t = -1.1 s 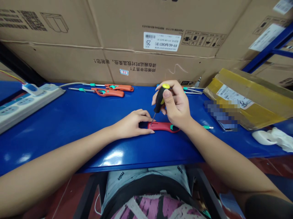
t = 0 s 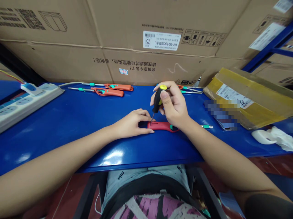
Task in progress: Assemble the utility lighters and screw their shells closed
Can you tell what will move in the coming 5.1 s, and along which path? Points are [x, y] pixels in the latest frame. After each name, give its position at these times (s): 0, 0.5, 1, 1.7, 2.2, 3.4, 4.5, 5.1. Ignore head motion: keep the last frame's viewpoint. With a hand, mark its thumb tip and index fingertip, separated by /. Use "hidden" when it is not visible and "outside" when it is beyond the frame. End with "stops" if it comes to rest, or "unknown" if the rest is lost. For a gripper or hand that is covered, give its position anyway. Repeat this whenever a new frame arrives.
right hand: [163, 92]/[158, 93] [169, 90]/[158, 93] [170, 88]/[155, 103] [165, 89]/[153, 101] [161, 94]/[144, 90] [153, 104]/[143, 91] [155, 108]/[145, 95] [156, 107]/[147, 100]

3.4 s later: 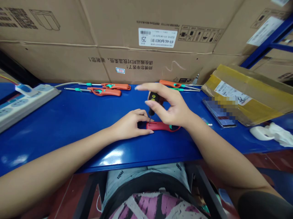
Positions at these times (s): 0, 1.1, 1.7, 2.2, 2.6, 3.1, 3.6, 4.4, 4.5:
right hand: [148, 103]/[138, 90] [150, 107]/[140, 94] [150, 106]/[142, 99] [152, 104]/[137, 97] [150, 104]/[135, 98] [145, 111]/[140, 100] [151, 104]/[137, 98] [154, 107]/[143, 102] [156, 103]/[139, 99]

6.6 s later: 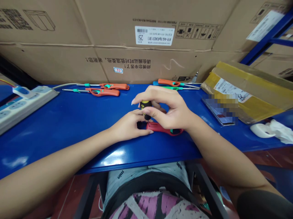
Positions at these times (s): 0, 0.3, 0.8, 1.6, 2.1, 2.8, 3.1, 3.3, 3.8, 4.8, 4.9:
black and yellow screwdriver: [146, 111] [146, 111] [155, 94] [142, 100] stops
red utility lighter: [165, 130] [166, 131] [164, 128] [162, 127] [149, 145] [141, 136] [145, 109] [146, 108] [166, 82] [167, 85] [168, 85]
metal nozzle tube with wires: [75, 90] [75, 90] [75, 90] [75, 90] [75, 90] [75, 90] [75, 90] [75, 90] [60, 86] [64, 88] [64, 88]
left hand: [153, 132]/[150, 127] [153, 133]/[148, 129] [150, 132]/[146, 127] [150, 132]/[152, 124] [140, 109]/[142, 112] [142, 102]/[142, 115] [142, 106]/[144, 111] [144, 105]/[145, 109] [113, 95]/[115, 92] [108, 97]/[111, 93] [108, 97]/[111, 93]
right hand: [144, 109]/[133, 104] [142, 108]/[133, 101] [153, 90]/[151, 67] [150, 103]/[145, 101] [157, 125]/[154, 117] [155, 128]/[155, 128] [156, 103]/[161, 109] [145, 117]/[144, 106] [166, 86]/[163, 81] [168, 90]/[163, 82] [168, 91]/[163, 81]

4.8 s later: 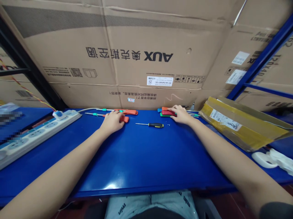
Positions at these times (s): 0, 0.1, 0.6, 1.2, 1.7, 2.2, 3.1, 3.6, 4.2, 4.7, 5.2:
orange lighter cover shell half: [119, 119] [119, 119] [119, 120] [132, 131] [143, 139] [147, 143] [169, 163] [171, 164] [157, 148] [153, 140] [153, 135]
orange lighter base shell half: [119, 120] [119, 121] [119, 122] [132, 134] [142, 142] [153, 152] [181, 162] [185, 166] [157, 159] [154, 147] [155, 139]
metal nozzle tube with wires: [95, 114] [95, 114] [95, 115] [102, 123] [114, 128] [123, 133] [146, 130] [158, 124] [189, 130] [185, 138] hidden
green lighter trigger: hidden hidden hidden hidden hidden [141, 142] [164, 149] [163, 146] [165, 143] [163, 141] [163, 136]
clear lighter fuel tank: hidden hidden hidden hidden hidden hidden [184, 162] [190, 169] [154, 164] [148, 148] [149, 139]
left hand: [122, 121]/[123, 118] [122, 121]/[124, 117] [120, 123]/[123, 119] [131, 135]/[135, 134] [144, 148]/[145, 130] [124, 138]/[128, 137] [153, 145]/[158, 142] [174, 175]/[192, 165] [148, 160]/[160, 171] [148, 151]/[152, 141] [151, 141]/[153, 131]
right hand: [171, 116]/[166, 110] [171, 117]/[166, 109] [163, 118]/[159, 111] [149, 140]/[146, 132] [148, 147]/[148, 141] [155, 153]/[159, 148] [152, 139]/[153, 140] [164, 139]/[161, 134] [183, 130]/[182, 130] [187, 135]/[191, 134] [166, 138]/[167, 134]

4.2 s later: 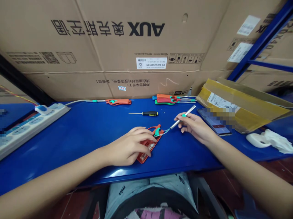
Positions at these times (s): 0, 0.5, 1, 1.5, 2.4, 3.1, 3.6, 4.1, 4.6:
orange lighter cover shell half: [149, 137] [145, 130] [145, 124] [145, 131] [145, 124] stops
orange lighter base shell half: [148, 148] [147, 136] [148, 128] [149, 136] [149, 135] [152, 137] stops
metal nozzle tube with wires: [183, 117] [180, 125] hidden hidden [168, 136] [178, 131] [185, 127] stops
green lighter trigger: [157, 131] [156, 130] [156, 124] [158, 129] [160, 119] hidden hidden hidden hidden
clear lighter fuel tank: [146, 153] [141, 138] [141, 129] [142, 137] [143, 135] [142, 137] [142, 128] [144, 127] [144, 125]
left hand: [140, 149]/[152, 159] [141, 141]/[146, 130] [144, 131]/[146, 120] [147, 138]/[147, 129] [146, 136]/[146, 131] [149, 141]/[147, 137] [148, 129]/[147, 127] [146, 129]/[148, 125] [145, 127]/[147, 124]
right hand: [176, 117]/[177, 118] [182, 122]/[186, 120] [159, 126]/[161, 123] [159, 131]/[159, 129] [162, 142]/[160, 138] [155, 131]/[154, 130] [151, 120]/[152, 122] [149, 124]/[150, 124] [149, 128]/[151, 130]

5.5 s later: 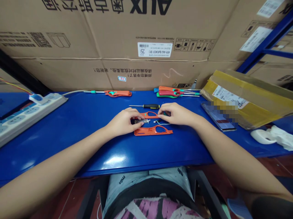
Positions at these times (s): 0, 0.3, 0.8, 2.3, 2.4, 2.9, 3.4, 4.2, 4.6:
left hand: [144, 123]/[144, 121] [143, 122]/[143, 122] [148, 131]/[150, 128] [146, 138]/[146, 131] [146, 138]/[146, 131] [146, 137]/[147, 130] [147, 137]/[148, 126] [149, 136]/[148, 128] [149, 135]/[148, 128]
right hand: [159, 116]/[158, 117] [165, 115]/[165, 116] [161, 122]/[159, 121] [175, 126]/[177, 124] [174, 125]/[175, 122] [172, 135]/[173, 131] [176, 133]/[175, 129] [173, 132]/[175, 132] [173, 131]/[174, 131]

